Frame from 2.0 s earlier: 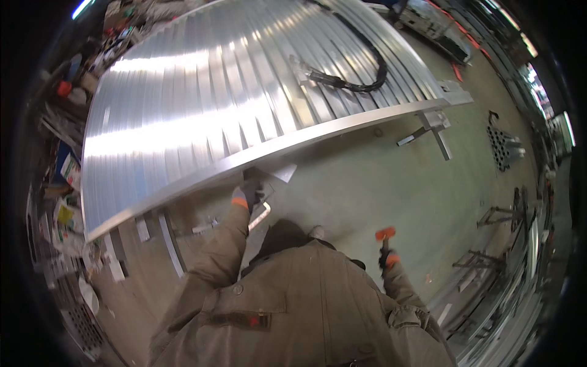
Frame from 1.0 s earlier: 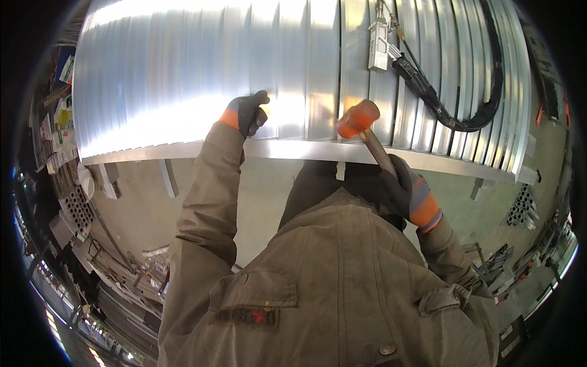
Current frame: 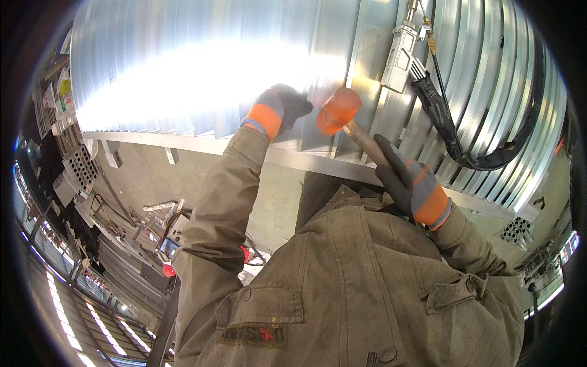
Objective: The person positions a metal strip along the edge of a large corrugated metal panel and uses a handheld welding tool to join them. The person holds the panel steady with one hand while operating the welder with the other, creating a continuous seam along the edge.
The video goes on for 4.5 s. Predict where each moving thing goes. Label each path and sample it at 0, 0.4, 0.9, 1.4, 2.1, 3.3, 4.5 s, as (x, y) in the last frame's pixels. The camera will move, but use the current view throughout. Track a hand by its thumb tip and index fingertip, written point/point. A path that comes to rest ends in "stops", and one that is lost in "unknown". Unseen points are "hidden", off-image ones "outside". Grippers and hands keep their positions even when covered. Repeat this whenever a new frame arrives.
orange mallet with wooden handle: (353, 129) (323, 139) (300, 145) (301, 145) (303, 121) (320, 124) (351, 148)
left hand: (309, 104)/(298, 114) (279, 87)/(278, 94) (259, 89)/(271, 86) (258, 89)/(271, 87) (260, 86)/(273, 89) (290, 93)/(275, 89) (296, 98)/(268, 95)
right hand: (382, 174)/(381, 140) (358, 174)/(353, 139) (333, 172)/(328, 146) (340, 183)/(323, 140) (342, 178)/(331, 135) (355, 167)/(351, 132) (369, 183)/(371, 150)

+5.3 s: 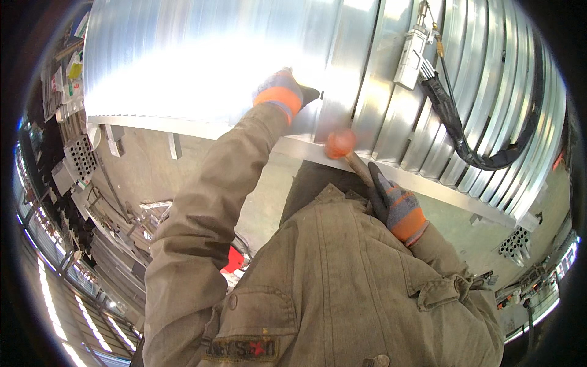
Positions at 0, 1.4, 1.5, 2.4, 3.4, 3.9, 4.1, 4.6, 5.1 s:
orange mallet with wooden handle: (351, 158) (493, 39) (493, 39) (493, 39) (362, 124) (354, 144) (353, 148) (402, 107) (487, 30)
silver handheld welding gun with black cable: (415, 58) (413, 58) (413, 58) (400, 58) stops
left hand: (310, 92)/(287, 77) (311, 91)/(287, 93) (312, 91)/(288, 93) (301, 91)/(286, 85) (299, 88)/(285, 85) (297, 87)/(284, 88) (295, 87)/(284, 84) (313, 91)/(285, 76) (314, 93)/(287, 79)
right hand: (375, 196)/(375, 164) (421, 91)/(427, 61) (422, 88)/(428, 57) (419, 94)/(418, 69) (374, 153)/(373, 137) (371, 164)/(370, 151) (365, 167)/(368, 152) (410, 141)/(409, 121) (485, 44)/(493, 43)

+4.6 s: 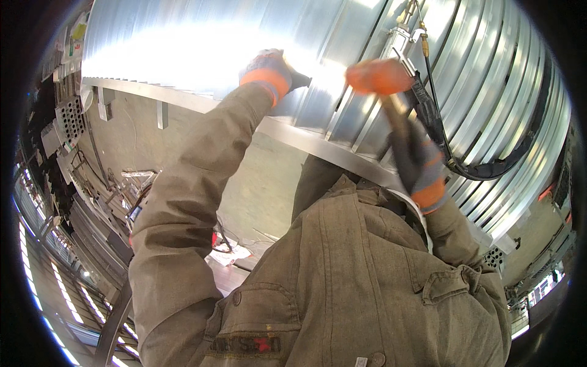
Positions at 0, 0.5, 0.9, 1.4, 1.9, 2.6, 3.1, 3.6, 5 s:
orange mallet with wooden handle: (389, 103) (496, 49) (496, 57) stops
silver handheld welding gun with black cable: (398, 53) (398, 53) (394, 58) (401, 87) (340, 129) (314, 99) (311, 100) (311, 100) (316, 101)
left hand: (303, 76)/(278, 58) (303, 78)/(280, 61) (296, 71)/(280, 57) (302, 75)/(280, 61) (306, 78)/(282, 64) (282, 66)/(281, 65) (281, 66)/(281, 65) (282, 66)/(281, 63) (306, 75)/(281, 66)
right hand: (393, 139)/(396, 119) (490, 61)/(499, 63) (406, 96)/(423, 64) (411, 128)/(422, 81) (357, 155)/(354, 129) (333, 126)/(326, 107) (332, 125)/(325, 106) (331, 123)/(325, 107) (338, 127)/(322, 108)

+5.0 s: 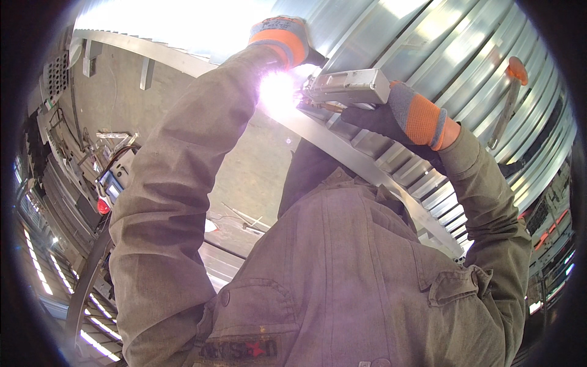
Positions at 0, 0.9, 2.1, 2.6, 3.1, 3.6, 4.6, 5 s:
silver handheld welding gun with black cable: (344, 89) (339, 84) (403, 148) (399, 135) (389, 128) (372, 125) (365, 126) (369, 123)
left hand: (319, 55)/(292, 40) (319, 53)/(296, 37) (340, 67)/(318, 68) (342, 74)/(317, 65) (345, 73)/(321, 58) (345, 74)/(320, 57) (341, 71)/(325, 57) (345, 71)/(318, 63)
right hand: (349, 120)/(335, 96) (341, 115)/(330, 96) (402, 175)/(399, 153) (398, 162)/(392, 137) (390, 157)/(384, 132) (387, 151)/(384, 132) (391, 151)/(384, 134) (386, 149)/(378, 135)

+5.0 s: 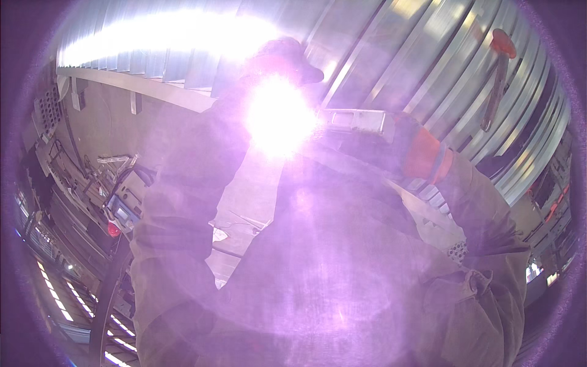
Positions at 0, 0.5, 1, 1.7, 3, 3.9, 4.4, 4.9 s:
silver handheld welding gun with black cable: (350, 123) (355, 126) (356, 127) (356, 125) (392, 150) (390, 147) hidden hidden
left hand: (318, 74)/(291, 69) (312, 75)/(296, 67) (322, 75)/(294, 67) (314, 72)/(295, 61) (333, 94)/(313, 88) (343, 96)/(318, 87) (344, 95)/(318, 86) (355, 96)/(331, 87)
right hand: (371, 147)/(361, 133) (368, 151)/(357, 137) (378, 146)/(365, 130) (386, 148)/(384, 144) (398, 177)/(391, 155) (397, 173)/(391, 152) unknown

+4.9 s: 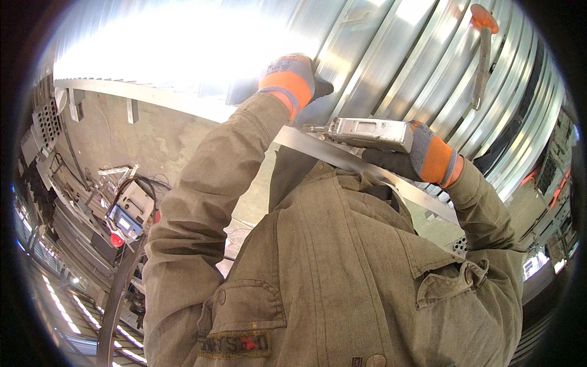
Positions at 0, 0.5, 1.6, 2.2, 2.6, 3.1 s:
silver handheld welding gun with black cable: hidden hidden (372, 133) (370, 133) (392, 143) (434, 191)
left hand: (338, 85)/(314, 79) (318, 87)/(304, 83) (327, 85)/(302, 77) (331, 86)/(307, 78) (332, 83)/(307, 76) (345, 92)/(320, 86)

